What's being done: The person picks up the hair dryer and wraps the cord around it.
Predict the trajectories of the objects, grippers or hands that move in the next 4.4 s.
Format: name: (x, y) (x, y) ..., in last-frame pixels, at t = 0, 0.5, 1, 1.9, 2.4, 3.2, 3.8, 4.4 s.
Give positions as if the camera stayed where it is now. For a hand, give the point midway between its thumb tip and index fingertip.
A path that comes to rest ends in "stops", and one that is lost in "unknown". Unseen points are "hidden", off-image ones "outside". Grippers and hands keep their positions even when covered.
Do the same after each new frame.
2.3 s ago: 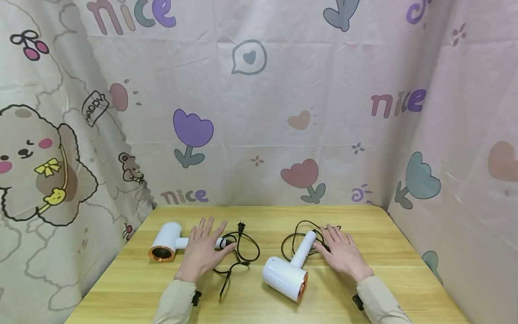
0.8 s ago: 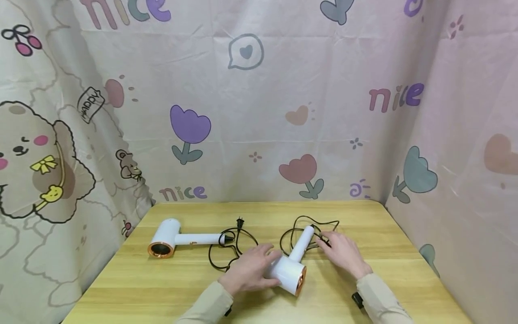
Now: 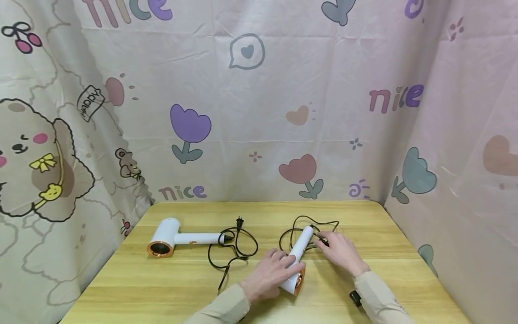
white hair dryer with black cord: (293, 264) (284, 245) (272, 233) (259, 227) (254, 225) (253, 232) (252, 232) (252, 226)
left hand: (286, 279) (276, 260) (261, 236) (244, 222) (238, 219) (239, 225) (239, 224) (236, 221)
right hand: (312, 238) (318, 229) (317, 208) (309, 207) (303, 221) (301, 230) (295, 233) (297, 219)

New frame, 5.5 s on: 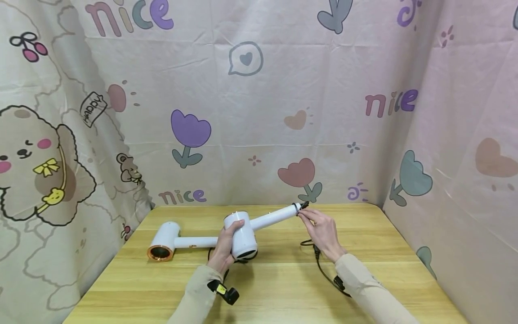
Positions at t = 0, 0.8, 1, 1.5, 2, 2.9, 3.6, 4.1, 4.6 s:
white hair dryer with black cord: (252, 227) (252, 225) (252, 226) (252, 227) (249, 230) (249, 229) (247, 226) (244, 222) (244, 220)
right hand: (295, 216) (298, 213) (298, 215) (296, 222) (298, 227) (288, 227) (288, 217) (289, 214) (294, 216)

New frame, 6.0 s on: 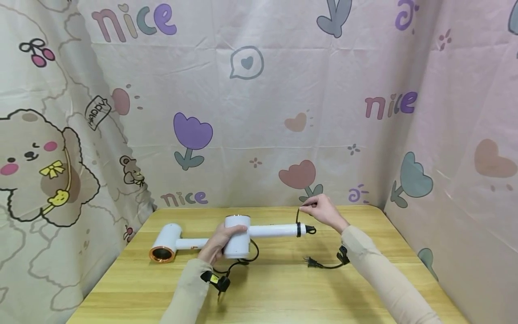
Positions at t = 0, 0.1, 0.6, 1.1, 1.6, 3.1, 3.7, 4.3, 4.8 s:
white hair dryer with black cord: (249, 232) (249, 231) (250, 226) (249, 222) (244, 217) (244, 217) (254, 227) (251, 232) (252, 232)
left hand: (238, 226) (238, 225) (238, 222) (235, 216) (229, 213) (229, 216) (241, 224) stops
right hand: (296, 210) (295, 208) (293, 208) (292, 208) (293, 208) (295, 218) (303, 208) (300, 199) (293, 199)

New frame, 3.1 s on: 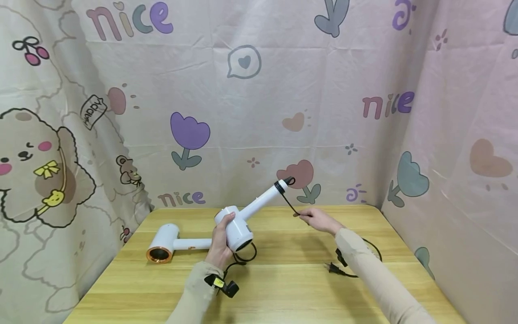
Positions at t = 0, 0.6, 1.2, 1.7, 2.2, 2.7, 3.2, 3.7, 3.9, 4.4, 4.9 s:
white hair dryer with black cord: (242, 217) (252, 227) (248, 232) (250, 232) (249, 225) (245, 216) (239, 212) (236, 205) (236, 205) (239, 209) (253, 222)
left hand: (226, 216) (239, 224) (236, 226) (238, 225) (236, 219) (228, 211) (222, 208) (219, 202) (219, 202) (222, 207) (238, 218)
right hand: (293, 218) (301, 208) (298, 199) (290, 199) (291, 196) (288, 200) (288, 202) (299, 185) (299, 186) (292, 210) (304, 203)

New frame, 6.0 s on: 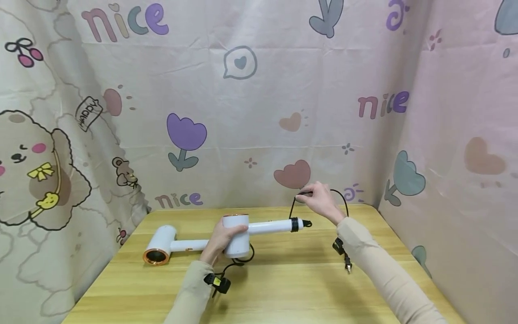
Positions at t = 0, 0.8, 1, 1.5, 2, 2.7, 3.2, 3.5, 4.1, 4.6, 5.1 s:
white hair dryer with black cord: (248, 229) (247, 231) (246, 229) (241, 222) (236, 218) (231, 207) (239, 214) (247, 222) (253, 226) (249, 232) (246, 231)
left hand: (236, 223) (235, 224) (233, 223) (225, 215) (219, 212) (212, 204) (224, 210) (233, 218) (239, 223) (236, 225) (233, 224)
right hand: (292, 198) (288, 203) (287, 205) (282, 208) (283, 209) (291, 204) (305, 207) (306, 196) (303, 197) (297, 191) (287, 198)

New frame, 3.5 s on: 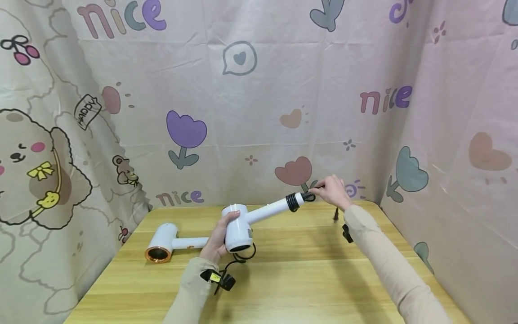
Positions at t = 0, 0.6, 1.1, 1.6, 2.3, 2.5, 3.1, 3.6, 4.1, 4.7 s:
white hair dryer with black cord: (248, 220) (254, 224) (250, 230) (247, 229) (242, 217) (240, 214) (241, 214) (241, 216) (248, 229) (247, 232)
left hand: (234, 216) (240, 221) (237, 222) (234, 221) (224, 212) (224, 210) (223, 210) (225, 212) (235, 223) (236, 226)
right hand: (307, 193) (305, 194) (299, 188) (289, 195) (290, 206) (290, 210) (294, 220) (292, 208) (295, 206) (291, 202)

